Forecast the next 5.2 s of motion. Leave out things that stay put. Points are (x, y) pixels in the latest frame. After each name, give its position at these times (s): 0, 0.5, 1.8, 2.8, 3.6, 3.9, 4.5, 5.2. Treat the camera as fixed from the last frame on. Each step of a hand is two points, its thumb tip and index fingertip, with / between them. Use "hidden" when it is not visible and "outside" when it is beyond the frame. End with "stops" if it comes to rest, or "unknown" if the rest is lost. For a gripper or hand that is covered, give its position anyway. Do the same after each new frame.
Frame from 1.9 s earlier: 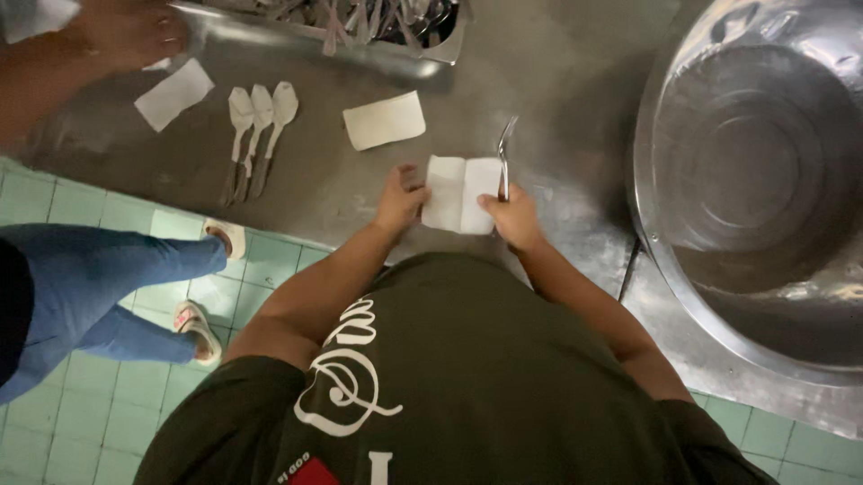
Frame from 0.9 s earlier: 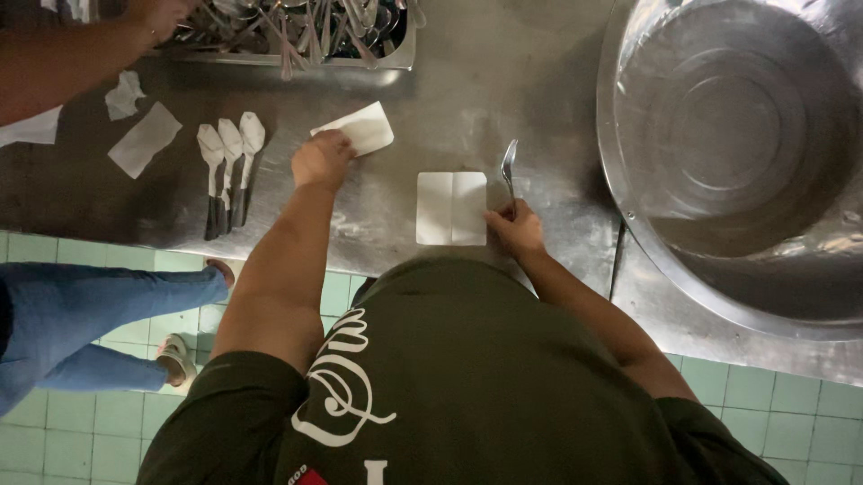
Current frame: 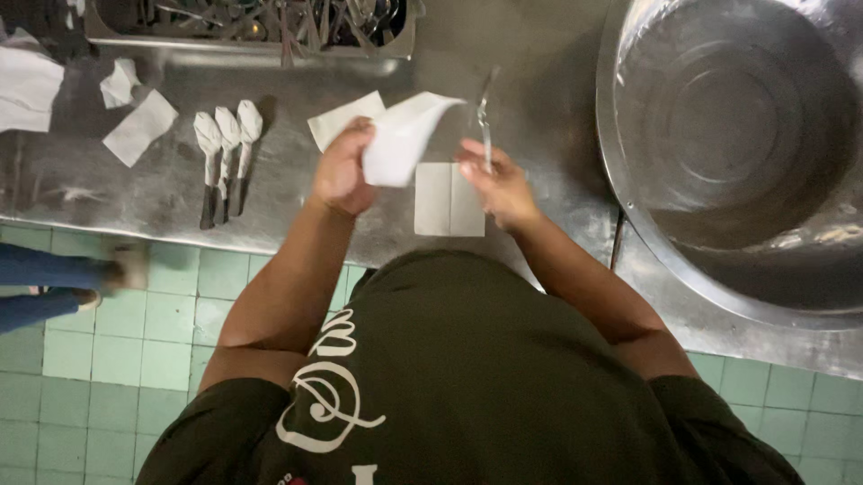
metal spoon and fork pair: (485, 127) (496, 172) (495, 176) (504, 190) (497, 181) (506, 133) (478, 108) (501, 107)
white paper napkin: (402, 137) (446, 201) (447, 218) (433, 237) stops
white paper napkin: (344, 119) (344, 119) (344, 119) (360, 85) (352, 59) (359, 87) (411, 140) (439, 169)
left hand: (368, 134)/(372, 130) (413, 205)/(411, 209) (417, 226)/(428, 202) (353, 104)/(351, 105) (345, 81)/(342, 80) (338, 96)/(336, 88) (430, 177)/(424, 172) (419, 167)/(415, 166)
right hand: (466, 165)/(472, 147) (474, 207)/(480, 204) (480, 215)/(492, 215) (476, 216)/(487, 227) (470, 210)/(480, 218) (480, 176)/(477, 172) (443, 183)/(449, 169) (463, 171)/(469, 166)

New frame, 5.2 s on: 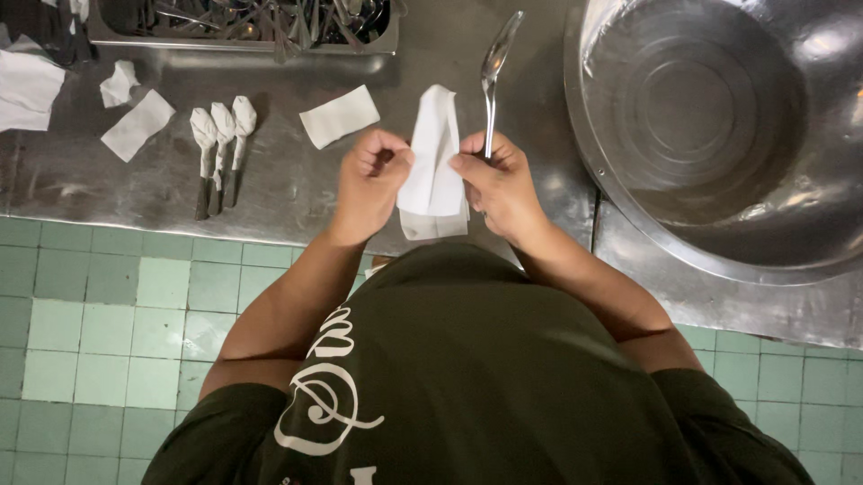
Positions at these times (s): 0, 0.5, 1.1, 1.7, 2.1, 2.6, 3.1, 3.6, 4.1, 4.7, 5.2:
metal spoon and fork pair: (489, 94) (481, 127) (539, 156) (557, 229) (510, 196) (501, 162) (495, 156) (489, 166) (491, 165) (478, 172) (462, 188)
white paper napkin: (434, 152) (422, 156) (471, 181) (505, 254) (469, 234) (454, 197) (453, 188) (450, 193) (453, 193) (453, 185) (453, 185)
folded white paper napkin: hidden hidden (438, 215) (437, 211) (316, 117) (326, 93) stops
left hand: (412, 157)/(408, 157) (358, 155)/(362, 151) (432, 227)/(426, 204) (423, 212)/(422, 208) (307, 122)/(299, 116) (439, 199)/(438, 170) (425, 190)/(410, 166) (421, 190)/(407, 164) (424, 193)/(411, 168) (429, 198)/(427, 177) (413, 170)/(399, 146)
right hand: (456, 159)/(462, 154) (459, 161)/(467, 158) (515, 193)/(517, 187) (532, 261)/(537, 257) (493, 240)/(498, 239) (489, 198)/(494, 200) (484, 189)/(487, 191) (482, 198)/(487, 197) (484, 197)/(488, 197) (498, 196)/(502, 178) (488, 209)/(475, 192)

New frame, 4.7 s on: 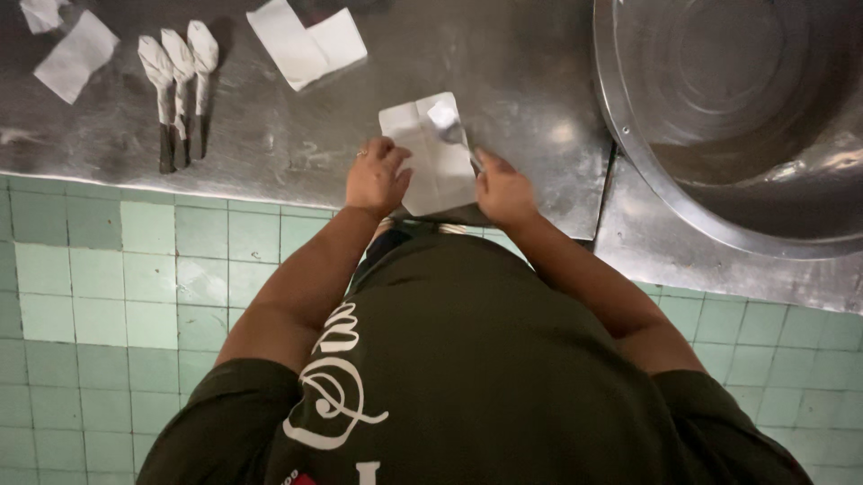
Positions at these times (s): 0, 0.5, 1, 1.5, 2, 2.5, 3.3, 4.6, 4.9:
metal spoon and fork pair: (462, 145) (442, 167) (447, 167) (452, 170) hidden hidden hidden (476, 140) (472, 151)
white paper napkin: (414, 109) (414, 109) (428, 112) (437, 148) (437, 154) (438, 152) (440, 152) (443, 132) (442, 128)
white paper napkin: (422, 127) (422, 127) (431, 125) (437, 151) (437, 156) (438, 153) (441, 152) (446, 138) (446, 135)
white paper napkin: (434, 168) (434, 168) (431, 162) (436, 163) (437, 164) (439, 155) (442, 153) (454, 154) (457, 153)
left hand: (406, 174)/(404, 151) (389, 139)/(373, 111) (400, 148)/(389, 141) (410, 161)/(415, 158) (396, 159)/(413, 157) (419, 153)/(415, 122) (428, 142)/(425, 137) (453, 112)/(455, 89) (448, 99)/(455, 80)
right hand: (483, 174)/(489, 152) (469, 192)/(457, 173) (473, 197)/(460, 171) (471, 198)/(457, 169) (468, 198)/(455, 172) (471, 197)/(454, 174) (477, 179)/(467, 160) (471, 131)/(485, 120) (466, 163)/(455, 142)

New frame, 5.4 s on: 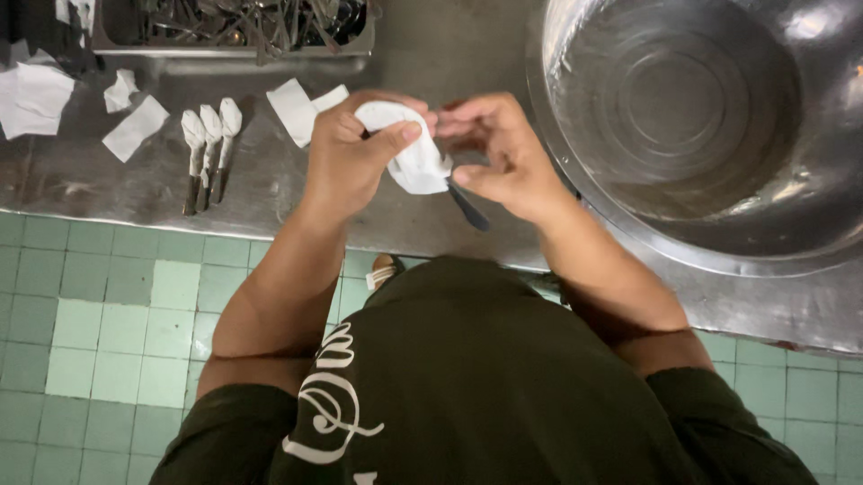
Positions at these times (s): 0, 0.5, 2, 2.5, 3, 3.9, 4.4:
metal spoon and fork pair: (440, 175) (431, 175) (398, 176) (387, 147) (392, 144) (388, 160) (391, 146)
white paper napkin: (409, 145) (391, 135) (348, 118) (331, 93) (332, 93) (329, 118) (338, 92)
white paper napkin: (409, 145) (391, 135) (348, 118) (331, 93) (332, 93) (329, 118) (338, 92)
white paper napkin: (409, 145) (391, 135) (348, 118) (331, 93) (332, 93) (329, 118) (338, 92)
left hand: (413, 130)/(415, 111) (399, 117)/(401, 93) (354, 133)/(376, 123) (360, 115)/(369, 110) (373, 119)/(384, 116) (376, 142)/(380, 127) (388, 134)/(391, 121)
right hand: (466, 173)/(471, 131) (456, 143)/(439, 146) (441, 186)/(427, 217) (420, 177)/(417, 181) (422, 176)/(434, 171) (446, 184)/(432, 210) (431, 189)/(428, 207)

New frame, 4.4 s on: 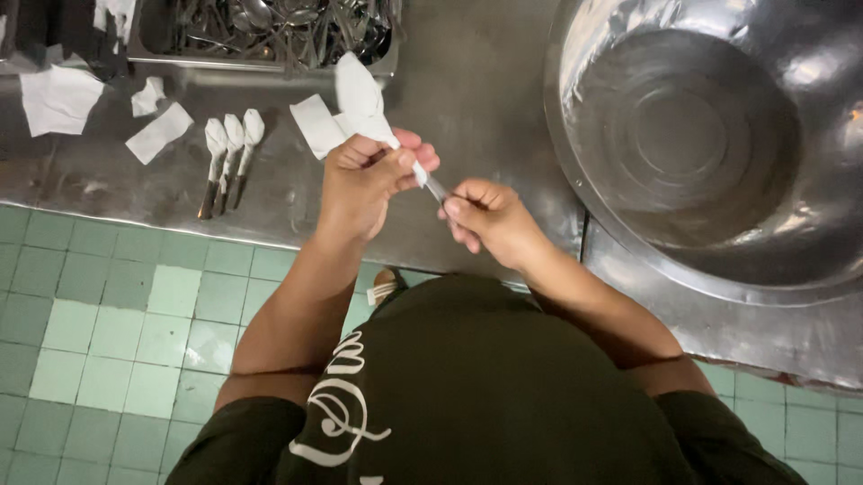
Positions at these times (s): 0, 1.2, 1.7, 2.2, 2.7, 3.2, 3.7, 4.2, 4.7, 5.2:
metal spoon and fork pair: (411, 162) (413, 165) (412, 161) (416, 169) (418, 172) (414, 164) (370, 185) (277, 164) hidden hidden
white paper napkin: (365, 108) (367, 116) (366, 118) (378, 121) (383, 124) (374, 123) (358, 153) (273, 154) hidden hidden
white paper napkin: (365, 108) (367, 116) (366, 118) (378, 121) (383, 124) (374, 123) (358, 153) (273, 154) hidden hidden
white paper napkin: (365, 108) (367, 116) (366, 118) (378, 121) (383, 124) (374, 123) (358, 153) (273, 154) hidden hidden
left hand: (409, 151)/(413, 138) (410, 156)/(414, 143) (406, 151)/(412, 144) (401, 150)/(414, 145) (405, 158)/(418, 156) (397, 156)/(411, 155) (368, 189)/(372, 191) (264, 181)/(265, 182) (276, 66)/(275, 60) (274, 39)/(265, 28)
right hand: (446, 205)/(442, 222) (455, 206)/(440, 217) (445, 201)/(455, 202) (457, 196)/(449, 203) (451, 211)/(437, 228) (440, 207)/(448, 203) (434, 227)/(432, 214) (499, 249)/(501, 251) (492, 238)/(493, 246) (490, 242)/(491, 255)

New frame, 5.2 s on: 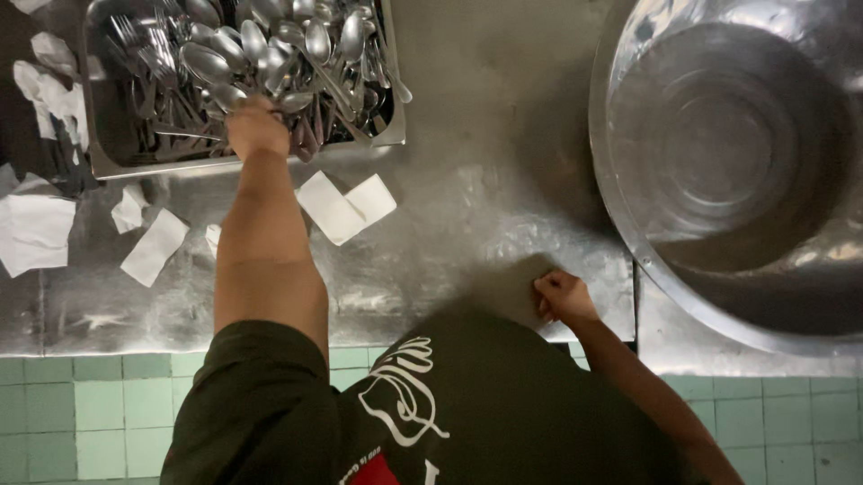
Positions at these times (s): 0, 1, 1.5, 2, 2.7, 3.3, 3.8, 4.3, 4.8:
folded white paper napkin: (329, 207) (329, 207) (329, 207) (329, 207) (329, 207) (329, 207) (329, 207) (329, 207) (330, 239)
metal spoon: (276, 105) (503, 251) (522, 249) (520, 249) (513, 251) (516, 206) (509, 281) (504, 280) (511, 288)
metal fork: hidden hidden hidden (140, 97) (139, 95) (456, 209) (502, 282) (504, 280) (512, 288)
left hand: (277, 114)/(265, 103) (330, 204)/(300, 183) (197, 160)/(186, 148) (170, 108)/(166, 102) (165, 110)/(150, 122) (463, 219)/(458, 198) (476, 250)/(479, 226) (457, 252)/(459, 234) (328, 246)/(325, 240)
right hand: (537, 280)/(539, 291) (506, 273)/(500, 277) (530, 270)/(522, 276) (526, 268)/(519, 275) (518, 267)/(512, 274) (507, 225)/(492, 228) (522, 296)/(499, 300) (513, 304)/(511, 312) (518, 312)/(522, 321)

